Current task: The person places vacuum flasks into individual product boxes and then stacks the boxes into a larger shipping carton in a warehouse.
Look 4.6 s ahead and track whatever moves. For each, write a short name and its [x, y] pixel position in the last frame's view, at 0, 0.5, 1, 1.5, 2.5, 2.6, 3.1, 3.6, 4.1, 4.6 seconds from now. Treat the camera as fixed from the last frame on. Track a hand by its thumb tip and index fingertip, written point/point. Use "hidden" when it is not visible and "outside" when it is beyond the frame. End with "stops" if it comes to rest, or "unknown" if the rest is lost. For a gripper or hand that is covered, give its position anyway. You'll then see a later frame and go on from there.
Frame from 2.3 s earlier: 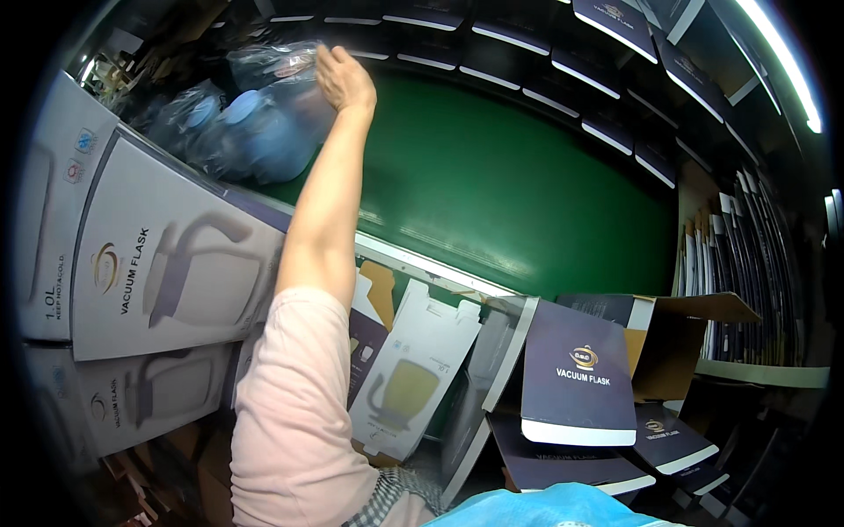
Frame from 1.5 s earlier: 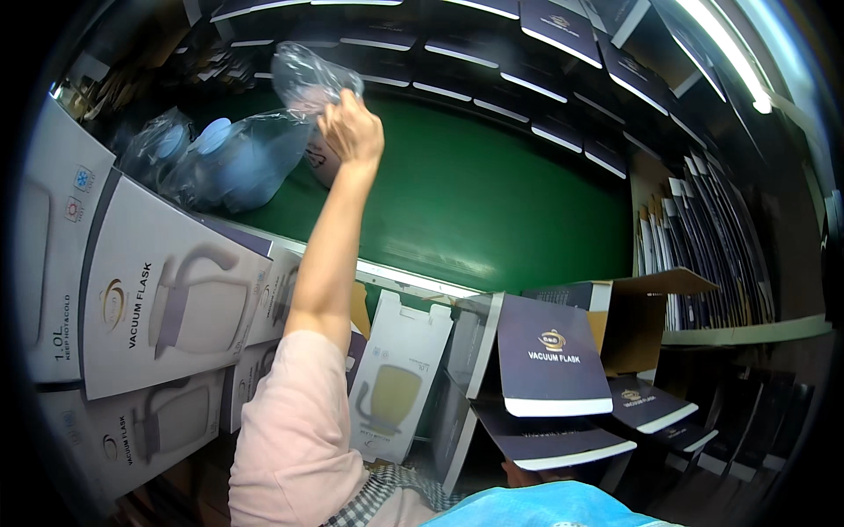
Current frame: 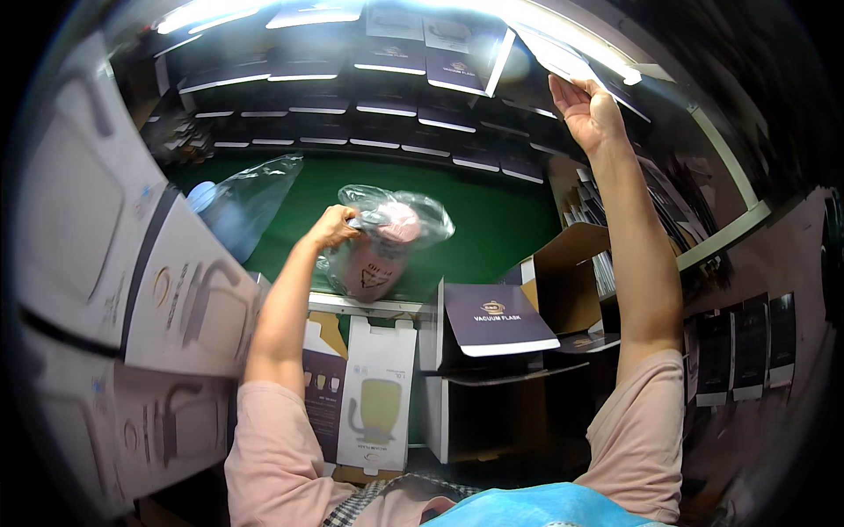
pink flask in plastic bag: [380, 250] [292, 412] [267, 522] outside [295, 471] [301, 487] [307, 470] [305, 487] hidden hidden
purple and white vacuum flask box: [543, 66] [435, 290] [354, 494] [395, 510] [334, 500] [338, 499] [323, 510] [313, 493] [309, 514] [311, 495]
left hand: [360, 232]/[356, 222] [295, 461]/[275, 457] outside unknown
right hand: [574, 75]/[569, 66] [547, 142]/[517, 133] [361, 517]/[329, 454] [378, 494]/[360, 490] [344, 515]/[332, 511] [350, 515]/[338, 514] outside [288, 470]/[292, 466] outside/[319, 504] [345, 515]/[310, 495]

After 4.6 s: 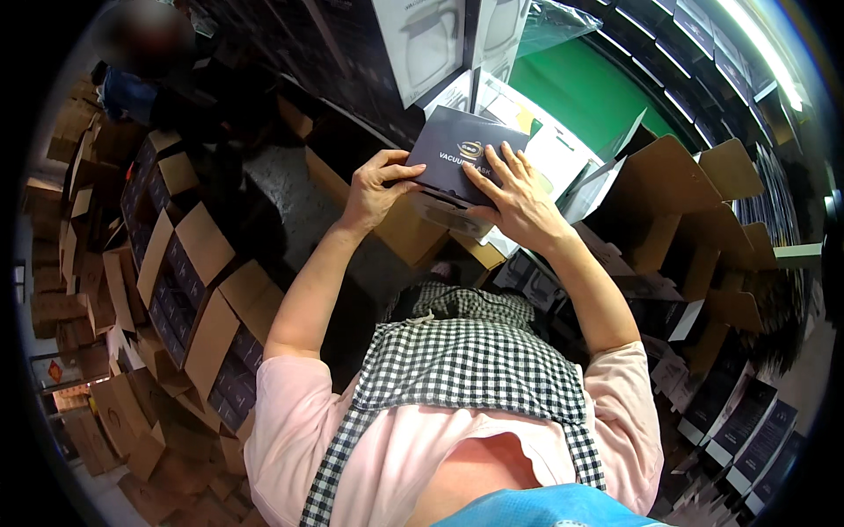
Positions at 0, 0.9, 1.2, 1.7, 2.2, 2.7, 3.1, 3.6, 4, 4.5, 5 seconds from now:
purple and white vacuum flask box: [464, 169] [458, 170] [453, 165] [457, 165] [449, 161] [464, 176] [262, 209] [104, 68] outside outside hidden
left hand: [416, 186]/[423, 165] [452, 206]/[450, 211] [441, 212]/[450, 210] [445, 196]/[450, 212] [433, 195]/[412, 225] [454, 230]/[449, 205] [312, 265]/[306, 240] [124, 96]/[124, 83] outside [201, 0]/outside [417, 237]/[432, 205]
right hand: [472, 210]/[469, 162] [460, 214]/[460, 176] [440, 199]/[446, 174] [466, 174]/[459, 162] [447, 208]/[443, 198] [538, 143]/[508, 148] [305, 256]/[295, 183] [128, 86]/[117, 55] unknown

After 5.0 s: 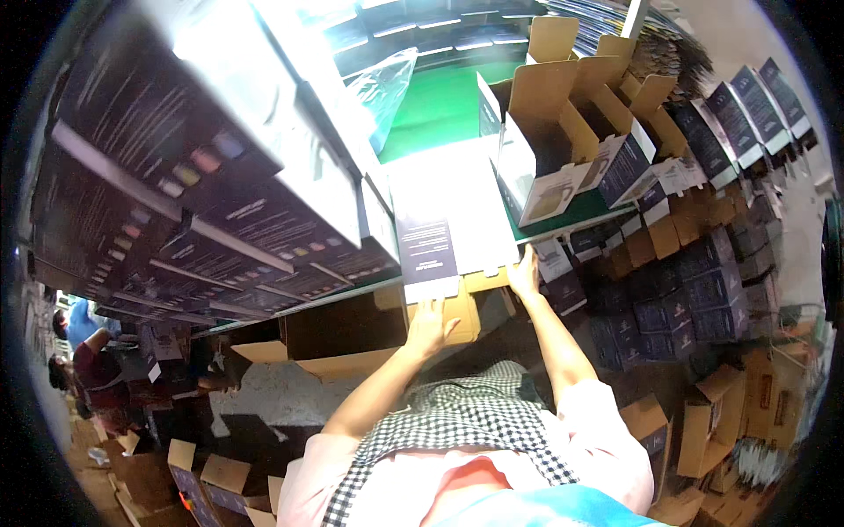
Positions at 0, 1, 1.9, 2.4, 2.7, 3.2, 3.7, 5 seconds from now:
blue flask in plastic bag: [369, 116] [364, 111] [522, 103] [550, 75] [581, 94] [558, 116] [546, 144] [545, 136]
left hand: [456, 319]/[439, 291] [336, 127]/[319, 129] [440, 148]/[386, 119] [472, 91]/[457, 90] [538, 114]/[524, 113] [533, 137]/[516, 133] [531, 187]/[524, 179] [551, 163]/[545, 143]
right hand: [506, 256]/[526, 242] [542, 309]/[542, 302] [519, 101]/[477, 91] [585, 78]/[584, 67] [569, 154]/[564, 134] [559, 171]/[557, 163] [560, 190]/[557, 183] [543, 146]/[536, 130]

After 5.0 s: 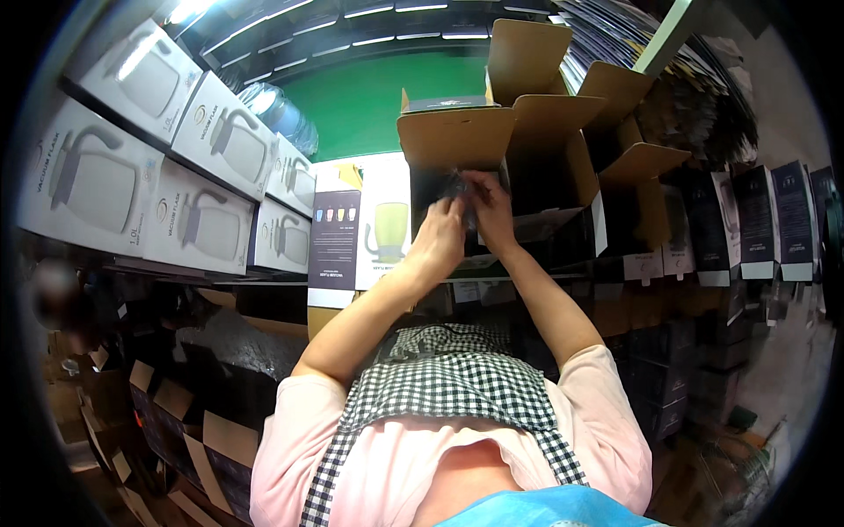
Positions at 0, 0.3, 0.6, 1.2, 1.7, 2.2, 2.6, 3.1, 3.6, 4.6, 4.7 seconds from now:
purple and white vacuum flask box: [459, 204] [455, 203] [458, 210] [460, 209] [462, 209] [453, 212] [451, 214] [453, 215] stops
left hand: [457, 226]/[461, 198] [486, 219]/[472, 187] [489, 237]/[491, 202] [501, 250]/[501, 206] [476, 306]/[474, 283] [428, 245]/[423, 211] [423, 254]/[422, 228] [430, 249]/[417, 214] [434, 251]/[411, 202] [430, 254]/[419, 210] [431, 254]/[421, 212]
right hand: [469, 195]/[467, 173] [474, 174]/[485, 149] [488, 145]/[509, 120] [495, 182]/[530, 123] [495, 249]/[505, 228] [480, 243]/[496, 216] [479, 259]/[485, 234] [483, 259]/[488, 236] [486, 261]/[496, 230] [459, 273]/[455, 272] [461, 272]/[456, 273]

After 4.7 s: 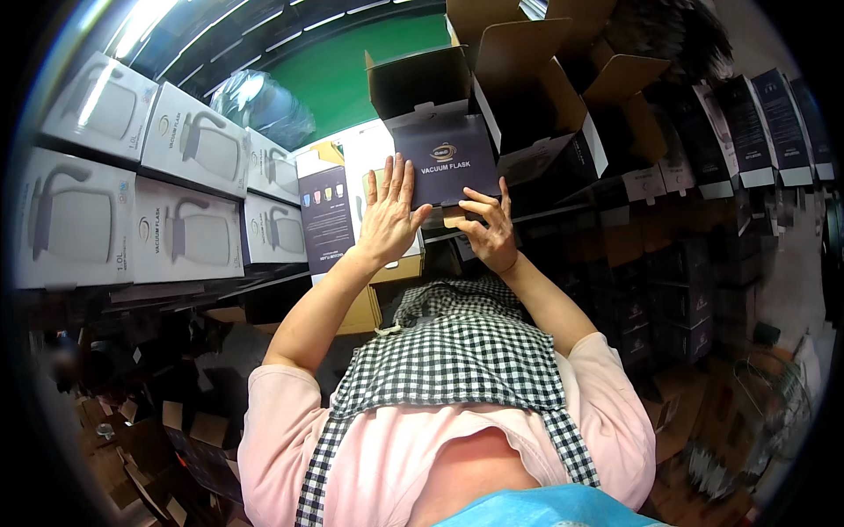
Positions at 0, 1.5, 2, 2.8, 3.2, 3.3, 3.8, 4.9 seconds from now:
blue flask in plastic bag: [266, 109] [262, 116] [295, 89] [409, 29] [403, 31] [383, 47] [433, 81] [307, 124]
purple and white vacuum flask box: [419, 84] [419, 84] [419, 84] [436, 96] [437, 95] [432, 87] [428, 78] [316, 138]
left hand: [430, 207]/[410, 167] [278, 117]/[242, 131] [241, 109]/[241, 118] [391, 47]/[374, 68] [382, 28]/[371, 42] [356, 32]/[350, 47] [399, 108]/[386, 86] [314, 131]/[292, 134]
right hand: [464, 219]/[460, 221] [409, 155]/[403, 114] [411, 139]/[416, 109] [423, 137]/[419, 128] [427, 136]/[420, 128] [425, 140]/[419, 128] [429, 133]/[423, 124] [320, 143]/[313, 118]

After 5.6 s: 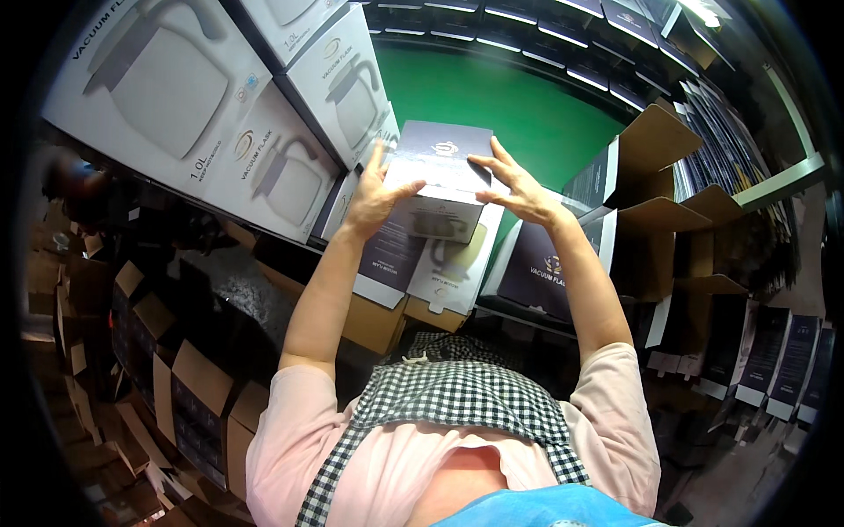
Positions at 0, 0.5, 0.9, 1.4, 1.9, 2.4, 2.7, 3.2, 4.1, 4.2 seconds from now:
purple and white vacuum flask box: [442, 178] [442, 174] [436, 179] [443, 180] [446, 170] [447, 186] [444, 175] [444, 185] [562, 134] [556, 153]
left hand: [418, 181]/[401, 147] [430, 186]/[421, 161] [427, 184]/[416, 158] [428, 178]/[419, 156] [417, 178]/[405, 155] [442, 214]/[442, 202] [427, 166]/[397, 136] [454, 158]/[413, 128] [531, 137]/[508, 105] [534, 158]/[517, 136]
right hand: [474, 196]/[470, 159] [471, 189]/[467, 152] [471, 181]/[463, 152] [463, 208]/[458, 153] [453, 202]/[438, 189] [453, 224]/[448, 218] [447, 212]/[441, 197] [460, 202]/[452, 195] [568, 141]/[613, 129] [565, 158]/[605, 146]

